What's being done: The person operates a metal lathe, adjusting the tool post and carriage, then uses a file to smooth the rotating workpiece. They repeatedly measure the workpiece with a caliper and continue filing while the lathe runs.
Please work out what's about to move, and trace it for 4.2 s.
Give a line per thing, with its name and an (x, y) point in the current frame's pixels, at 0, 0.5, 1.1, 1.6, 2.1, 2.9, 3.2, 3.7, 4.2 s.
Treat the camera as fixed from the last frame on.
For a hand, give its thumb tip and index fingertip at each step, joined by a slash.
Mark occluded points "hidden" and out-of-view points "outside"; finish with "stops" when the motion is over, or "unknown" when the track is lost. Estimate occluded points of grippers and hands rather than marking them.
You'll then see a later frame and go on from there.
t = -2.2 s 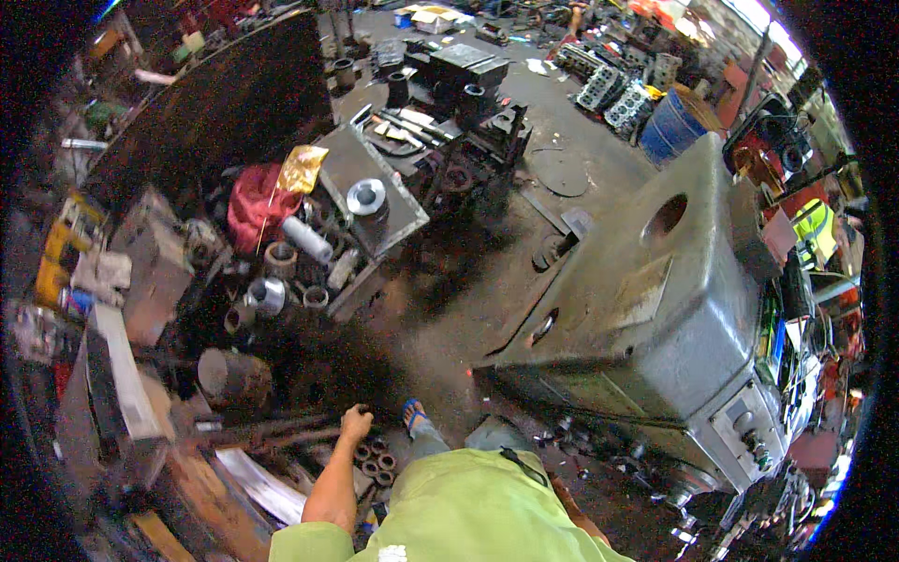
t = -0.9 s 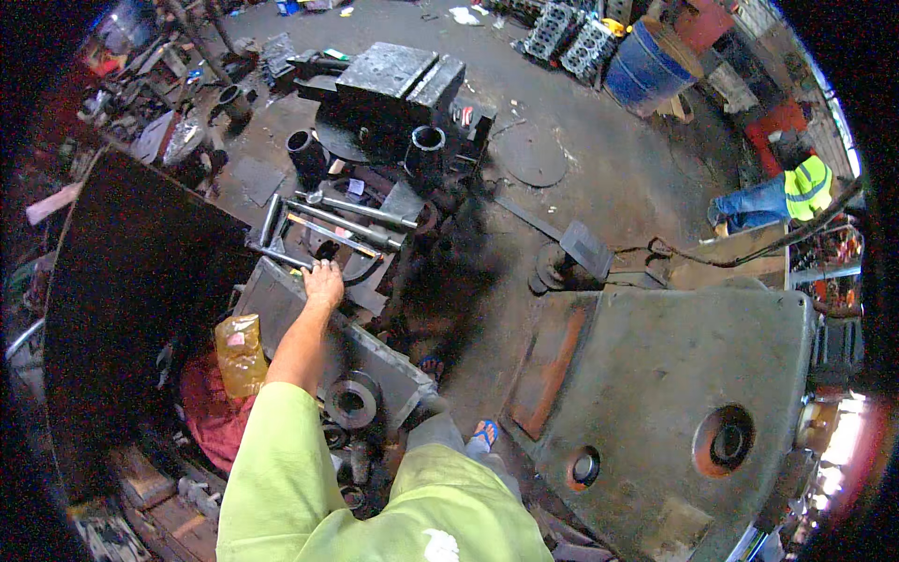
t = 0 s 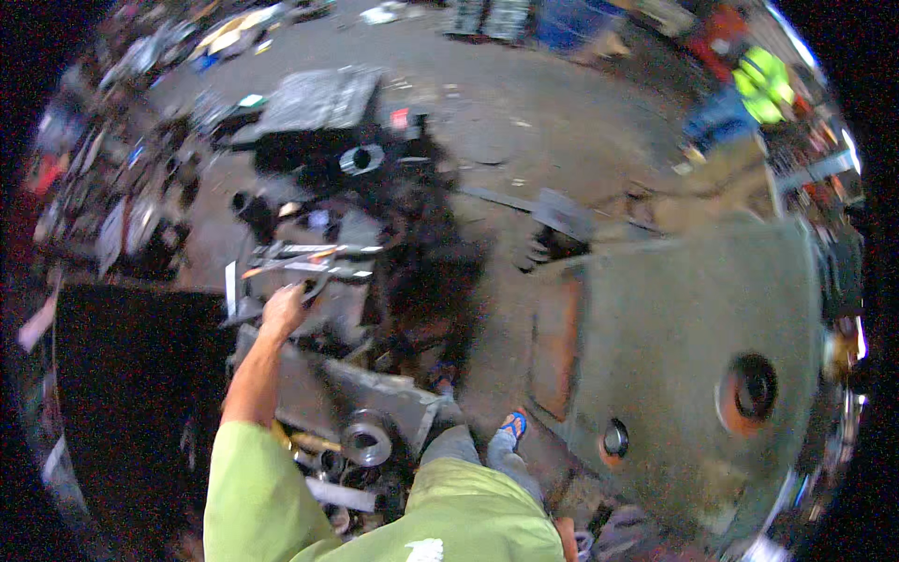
hacksaw with tubular metal frame: (312, 268) (413, 357) (657, 555) (714, 539) (754, 470) (810, 423) (811, 393) stops
left hand: (304, 304)/(302, 290) (403, 402)/(409, 376) outside outside/(696, 552) (739, 495)/(736, 490) (837, 401)/(837, 383) (838, 359)/(830, 341) (834, 358)/(824, 342) (827, 352)/(818, 334)
right hand: (545, 514)/(551, 511) (549, 483)/(549, 480) (579, 543)/(601, 530) (654, 539)/(660, 537) (701, 500)/(706, 490) (786, 448)/(788, 443) (794, 423)/(798, 416) stops

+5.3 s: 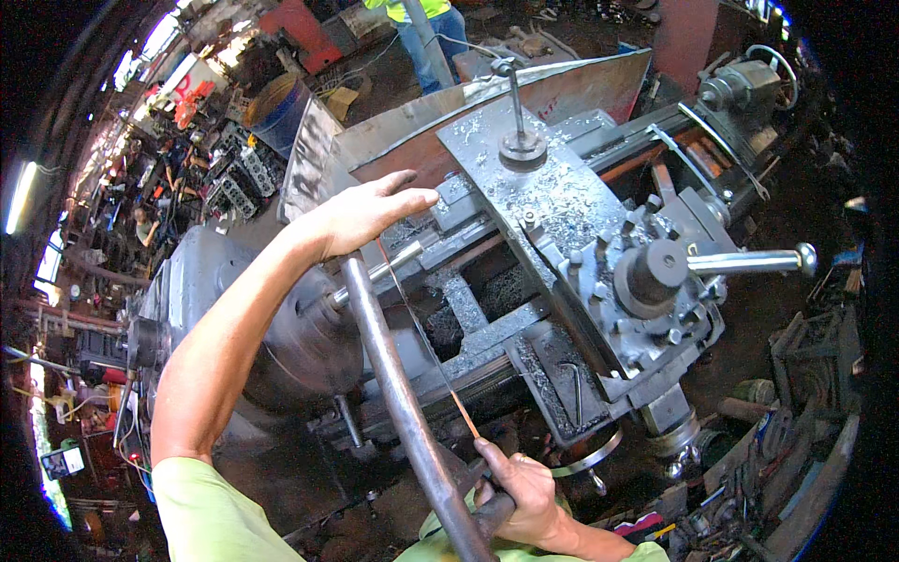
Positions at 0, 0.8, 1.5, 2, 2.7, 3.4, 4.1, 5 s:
hacksaw with tubular metal frame: (405, 396) (394, 379) (404, 375) (448, 329) (458, 379) (470, 363) (471, 372) (420, 288)
left hand: (430, 201)/(414, 184) (427, 191)/(408, 179) (429, 189)/(404, 172) (388, 126)/(355, 113) (531, 470)/(448, 437) (540, 464)/(461, 431) (542, 472)/(462, 443) (488, 377)/(398, 330)
right hand: (481, 492)/(482, 434) (471, 477)/(472, 419) (471, 466)/(473, 407) (474, 425)/(481, 379) (489, 455)/(497, 414) (501, 459)/(507, 417) (507, 464)/(512, 421) (452, 362)/(456, 324)

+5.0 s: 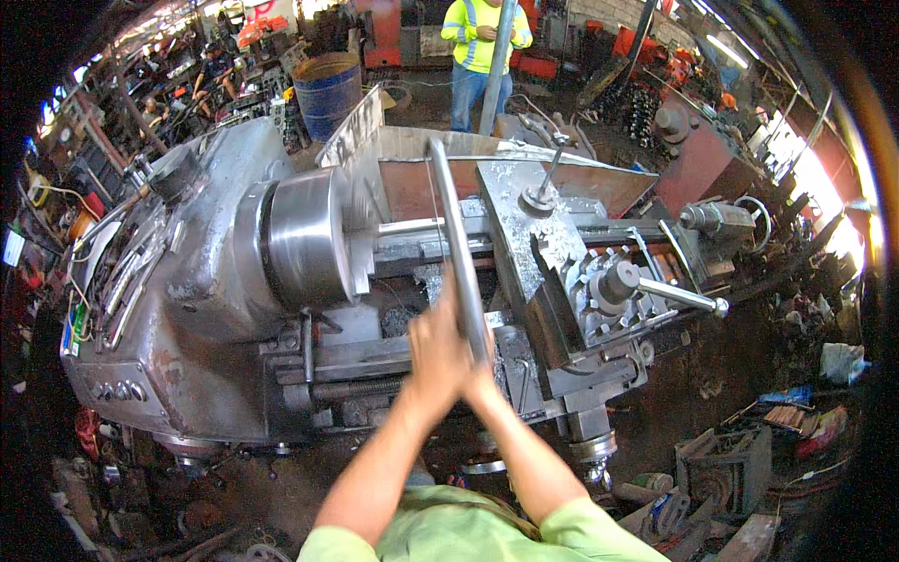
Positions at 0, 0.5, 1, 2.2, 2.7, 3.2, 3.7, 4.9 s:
hacksaw with tubular metal frame: (455, 246) (468, 312) (460, 309) (462, 307) (461, 245) (440, 173) (444, 172) (438, 180)
left hand: (485, 322)/(446, 255) (492, 411)/(456, 352) (486, 403)/(453, 344) (486, 412)/(448, 352) (488, 337)/(452, 273) (463, 234)/(439, 206) (471, 239)/(444, 199) (467, 245)/(435, 211)
right hand: (443, 319)/(453, 294) (454, 397)/(463, 366) (449, 402)/(458, 365) (458, 401)/(463, 369) (443, 346)/(457, 320) (426, 271)/(432, 266) (433, 270)/(439, 253) (430, 264)/(433, 247)

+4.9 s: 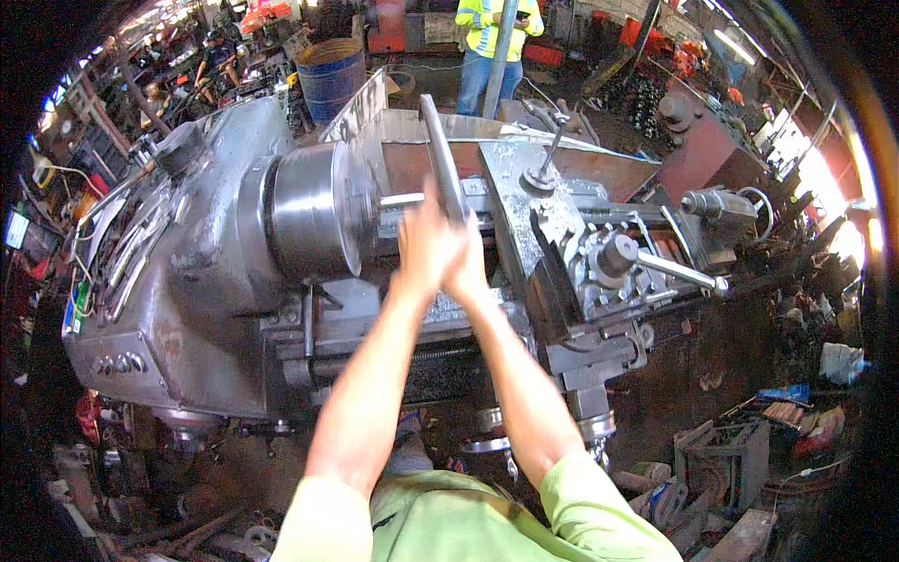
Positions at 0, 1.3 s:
left hand: (467, 218)/(436, 185) (466, 196)/(435, 169)

